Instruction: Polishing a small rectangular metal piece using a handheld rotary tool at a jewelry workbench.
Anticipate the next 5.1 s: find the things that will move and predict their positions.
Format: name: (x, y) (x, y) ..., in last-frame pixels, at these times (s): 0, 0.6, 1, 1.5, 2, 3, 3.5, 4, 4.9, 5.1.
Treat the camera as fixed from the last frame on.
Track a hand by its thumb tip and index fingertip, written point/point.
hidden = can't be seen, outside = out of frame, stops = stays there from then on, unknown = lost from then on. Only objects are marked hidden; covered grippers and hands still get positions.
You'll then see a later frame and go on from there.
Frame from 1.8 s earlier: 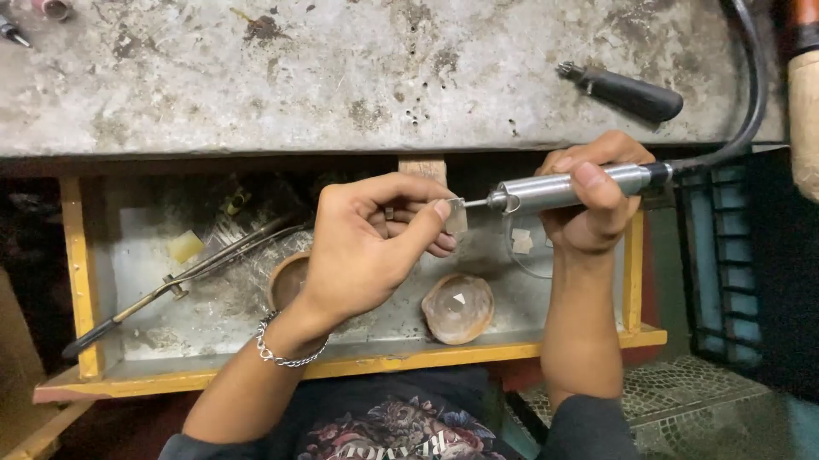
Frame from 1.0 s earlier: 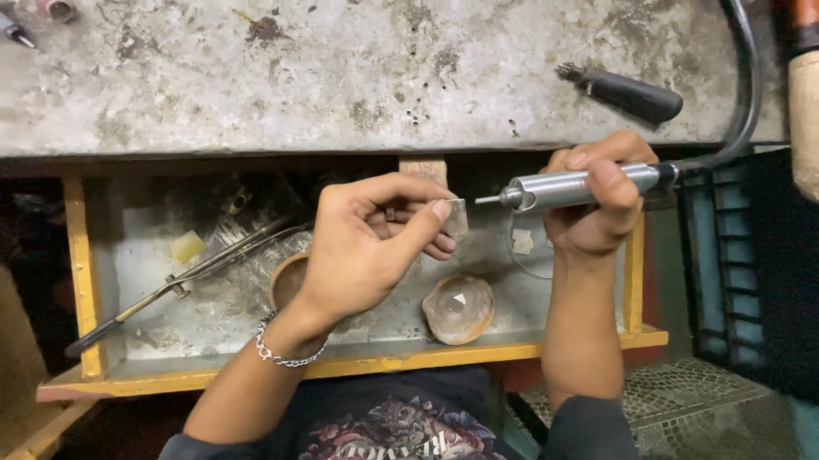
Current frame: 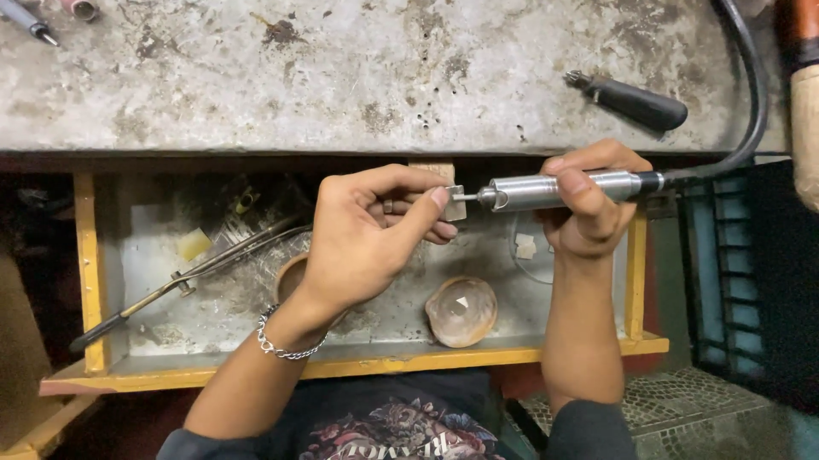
silver rotary tool handpiece with black flexible shaft: (566, 190) (571, 188) (570, 190) (570, 189) (568, 188) (572, 196) (607, 198) (564, 157) (514, 194) (516, 187)
small rectangular metal piece: (453, 203) (457, 206) (457, 206) (458, 209) (458, 208) (457, 206) (452, 203) (434, 210) (453, 221) (453, 210)
left hand: (447, 193)/(451, 192) (452, 194)/(453, 199) (451, 196)/(453, 197) (450, 198)/(454, 199) (450, 198)/(455, 199) (450, 195)/(452, 199) (447, 193)/(448, 203) (423, 214)/(432, 200) (444, 242)/(446, 223) (448, 224)/(441, 200)
right hand: (568, 176)/(555, 171) (575, 174)/(561, 173) (576, 174)/(560, 172) (574, 174)/(560, 171) (575, 174)/(557, 171) (569, 178)/(557, 186) (681, 209)/(615, 175) (582, 190)/(585, 177) (474, 228)/(513, 200) (471, 219)/(512, 188)

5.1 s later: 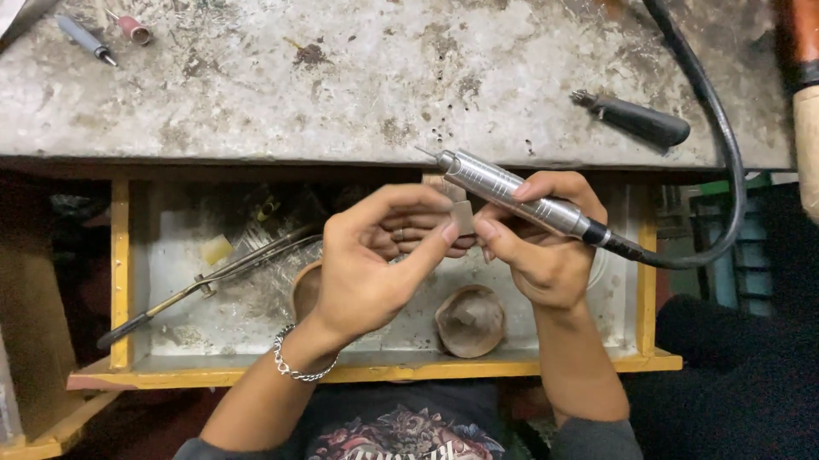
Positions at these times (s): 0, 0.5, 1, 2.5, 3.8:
silver rotary tool handpiece with black flexible shaft: (522, 197) (591, 203) (584, 203) (620, 205) (563, 196)
small rectangular metal piece: (462, 217) (463, 193) (469, 195) (470, 200) (453, 199)
left hand: (457, 229)/(451, 208) (456, 194)/(457, 193) (464, 194)/(465, 194) (460, 205)/(465, 196) (451, 205)/(453, 185)
right hand: (479, 226)/(518, 198) (596, 191)/(577, 183) (584, 193)/(566, 182) (684, 202)/(618, 189) (566, 186)/(556, 178)

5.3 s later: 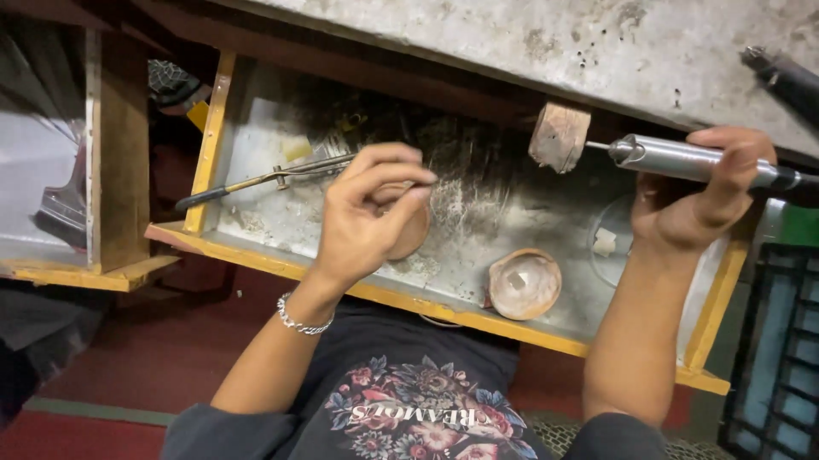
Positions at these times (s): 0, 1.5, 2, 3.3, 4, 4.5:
silver rotary tool handpiece with black flexible shaft: (697, 162) (686, 166) (683, 168) (678, 170) (709, 185) (708, 235)
small rectangular metal piece: (433, 184) (404, 199) hidden (412, 216) (448, 217) (507, 211)
left hand: (427, 191)/(431, 179) (376, 237)/(386, 172) (395, 210)/(415, 214) (384, 209)/(436, 190) (441, 191)/(480, 227) (501, 196)/(520, 223)
right hand: (746, 151)/(701, 147) (734, 154)/(698, 153) (731, 156)/(697, 153) (729, 158)/(699, 160) (777, 179)/(718, 171) (731, 203)/(744, 178)

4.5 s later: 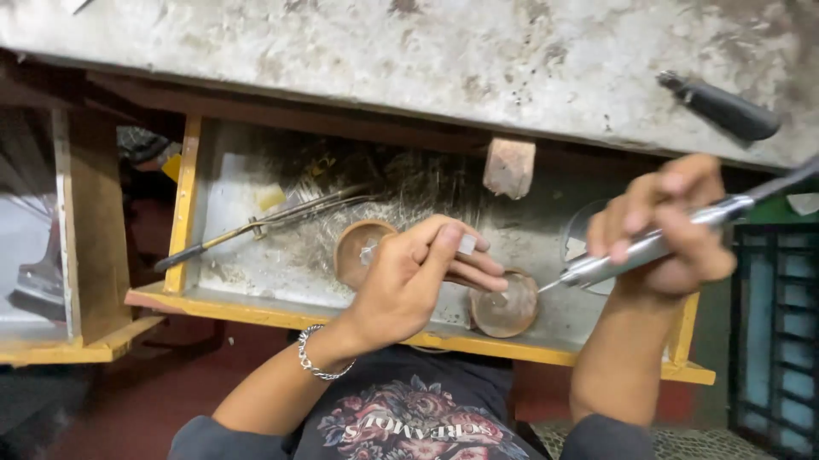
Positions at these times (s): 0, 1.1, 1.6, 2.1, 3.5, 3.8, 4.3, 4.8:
silver rotary tool handpiece with black flexible shaft: (650, 245) (611, 237) (607, 232) (608, 225) (592, 218) (598, 218) (579, 236) (737, 240)
small rectangular metal piece: (466, 244) (572, 215) (563, 211) (558, 200) (552, 196) (560, 193) (524, 173) (546, 139)
left hand: (457, 231)/(480, 252) (542, 217)/(567, 152) (551, 228)/(558, 186) (546, 206)/(547, 176) (546, 207)/(552, 182) (545, 203)/(551, 182) (518, 179)/(523, 156) (548, 140)/(556, 129)
right hand: (665, 214)/(671, 192) (589, 198)/(582, 219) (584, 201)/(574, 224) (557, 213)/(566, 205) (562, 184)/(554, 212) (595, 174)/(561, 217) (631, 205)/(545, 230) (777, 253)/(752, 221)

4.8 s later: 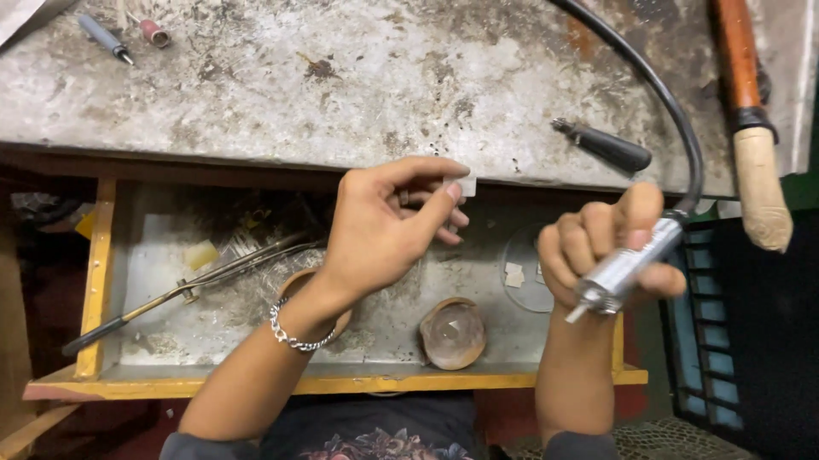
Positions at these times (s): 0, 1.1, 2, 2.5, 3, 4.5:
silver rotary tool handpiece with black flexible shaft: (627, 266) (574, 203) stops
right hand: (656, 277)/(636, 247) (564, 190)/(549, 195) stops

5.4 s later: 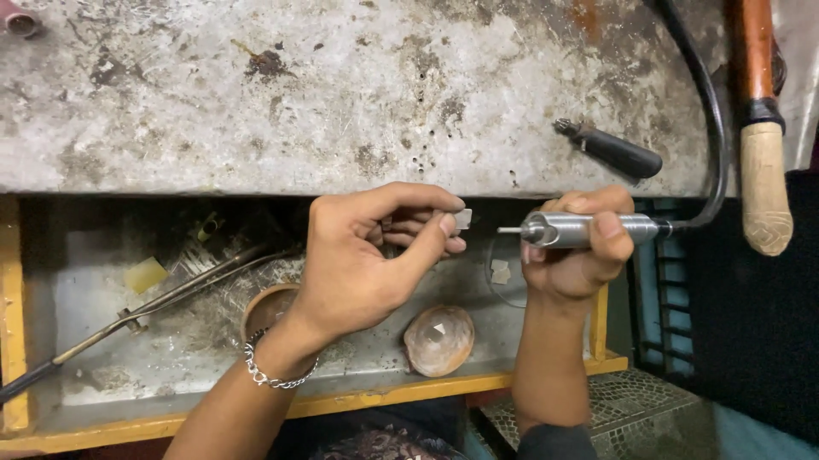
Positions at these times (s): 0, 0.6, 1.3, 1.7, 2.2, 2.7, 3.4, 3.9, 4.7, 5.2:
silver rotary tool handpiece with black flexible shaft: (592, 230) (598, 234) (577, 228) stops
left hand: (455, 218)/(460, 209) (451, 234)/(448, 231) (461, 221)/(458, 213) stops
right hand: (599, 213)/(574, 217) (626, 231)/(584, 215) (566, 215)/(554, 211) (562, 215)/(549, 212) (563, 213)/(547, 212) stops

